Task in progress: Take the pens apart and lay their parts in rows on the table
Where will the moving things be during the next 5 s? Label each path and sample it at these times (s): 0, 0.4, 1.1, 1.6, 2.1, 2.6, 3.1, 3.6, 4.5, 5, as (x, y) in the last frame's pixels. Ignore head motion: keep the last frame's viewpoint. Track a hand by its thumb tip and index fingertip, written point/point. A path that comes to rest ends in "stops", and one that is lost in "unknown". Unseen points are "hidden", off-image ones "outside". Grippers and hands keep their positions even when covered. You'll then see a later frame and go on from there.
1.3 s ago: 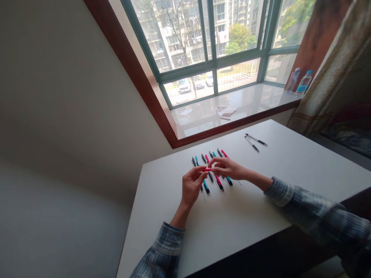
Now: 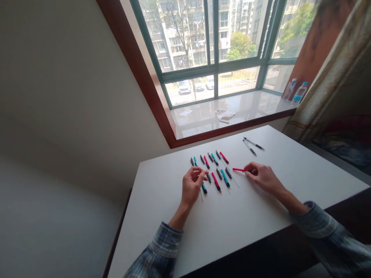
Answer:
red pen barrel: (239, 170) (236, 171) (234, 176) (238, 176) stops
left hand: (206, 171)/(203, 173) (208, 175)/(206, 176) (210, 177)/(210, 178) (211, 177)/(211, 177) (211, 176)/(211, 176) (211, 176)/(211, 176) stops
right hand: (245, 171)/(244, 170) (240, 174)/(243, 175) (238, 176)/(239, 178) (223, 167)/(222, 166) (222, 167)/(221, 167) (225, 165)/(223, 167) (226, 165)/(225, 167) (229, 170)/(229, 172) (230, 173)/(228, 174) (229, 173)/(229, 174)

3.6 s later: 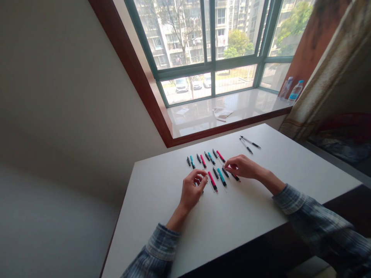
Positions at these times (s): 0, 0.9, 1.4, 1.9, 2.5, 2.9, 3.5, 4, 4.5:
left hand: (208, 177)/(207, 176) (208, 177)/(208, 177) (209, 178)/(208, 176) (209, 177)/(208, 177) (209, 177)/(208, 176) (209, 177)/(208, 177) (215, 181)/(213, 173) (213, 179)/(212, 170) (203, 180)/(209, 170)
right hand: (226, 169)/(226, 171) (226, 173)/(224, 174) (225, 173)/(225, 173) (229, 173)/(226, 175) (229, 176)/(228, 178) (229, 176)/(227, 177) (216, 183)/(214, 180) (222, 169)/(222, 169) (229, 170)/(228, 171)

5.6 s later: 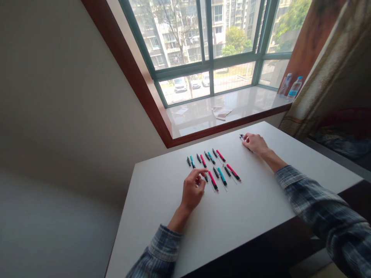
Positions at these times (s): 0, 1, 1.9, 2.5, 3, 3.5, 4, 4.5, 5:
black and clear pen: (246, 144) (206, 160) (203, 163) (204, 165) (203, 165) (201, 165) (195, 170) (192, 171) (198, 170)
left hand: (201, 181)/(209, 171) (198, 172)/(196, 170) (191, 170)/(191, 180) (193, 171)/(192, 181) (190, 169)/(191, 181) (189, 167)/(189, 179) (179, 164)/(184, 173) (187, 165)/(192, 166) (199, 173)/(203, 171)
right hand: (243, 143)/(244, 141) (209, 157)/(211, 156) (209, 156)/(213, 161) (208, 154)/(218, 165) (207, 159)/(216, 164) (205, 161)/(214, 163) (201, 171)/(211, 175) (197, 173)/(203, 183) (201, 165)/(210, 171)

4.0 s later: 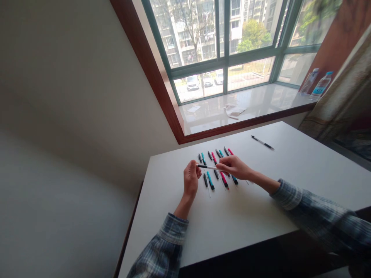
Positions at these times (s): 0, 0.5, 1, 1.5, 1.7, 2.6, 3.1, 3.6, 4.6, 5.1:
black and clear pen: (210, 168) (207, 168) (213, 168) (212, 167) (212, 168) (213, 168) (215, 172) (217, 174) (216, 173) (210, 173)
small silver pen tip: hidden hidden hidden hidden hidden (217, 166) (232, 147) stops
left hand: (194, 160)/(198, 169) (202, 162)/(206, 163) (214, 171)/(216, 169) (212, 169)/(215, 166) (214, 171)/(217, 168) (213, 170)/(217, 172) (215, 173)/(218, 175) (216, 175)/(219, 178) (216, 176)/(221, 175) (208, 168)/(211, 166)
right hand: (216, 168)/(225, 173) (212, 171)/(217, 180) (216, 162)/(224, 169) (215, 166)/(214, 165) (215, 167)/(217, 168) (218, 167)/(217, 164) (234, 149)/(231, 147) (235, 148)/(233, 148) (233, 148)/(231, 145) (224, 154)/(222, 155)

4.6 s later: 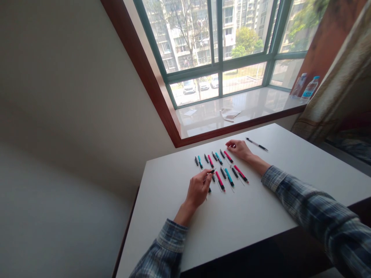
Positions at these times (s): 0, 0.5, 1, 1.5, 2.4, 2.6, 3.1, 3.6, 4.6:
black and clear pen: (211, 172) (205, 171) (204, 164) (203, 172) stops
left hand: (211, 175)/(216, 174) (203, 166)/(206, 165) (196, 157)/(199, 152) (196, 162)/(200, 163) (195, 162)/(198, 161) (197, 164)/(199, 163) (203, 168)/(202, 168) stops
right hand: (228, 148)/(226, 146) (219, 153)/(217, 155) (209, 165)/(203, 173) (208, 172)/(206, 180) (208, 172)/(204, 176) (208, 169)/(205, 176) stops

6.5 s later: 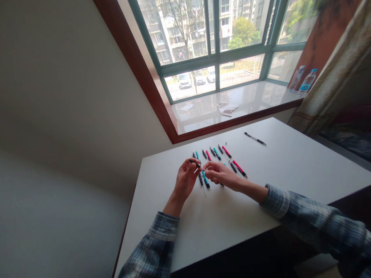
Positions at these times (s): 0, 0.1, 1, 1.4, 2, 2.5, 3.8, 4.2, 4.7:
black and clear pen: (198, 166) (194, 164) (197, 163) (179, 158) (192, 160) (171, 158) (199, 165) (210, 169) (212, 170)
thin ink refill: hidden (200, 168) (195, 167) (192, 166) (200, 168) (204, 154) (230, 148) stops
left hand: (194, 164)/(196, 163) (191, 163)/(192, 161) (201, 165)/(199, 163) (184, 157)/(181, 157) (197, 161)/(193, 160) (175, 156)/(172, 157) (205, 168)/(202, 165) (216, 172)/(212, 169) (216, 172)/(214, 170)
right hand: (204, 173)/(205, 173) (204, 173)/(204, 174) (203, 171)/(204, 175) (203, 173)/(201, 176) (202, 173)/(203, 173) (210, 162)/(209, 159) (226, 148)/(227, 148) (215, 173)/(213, 170) (217, 165)/(217, 166)

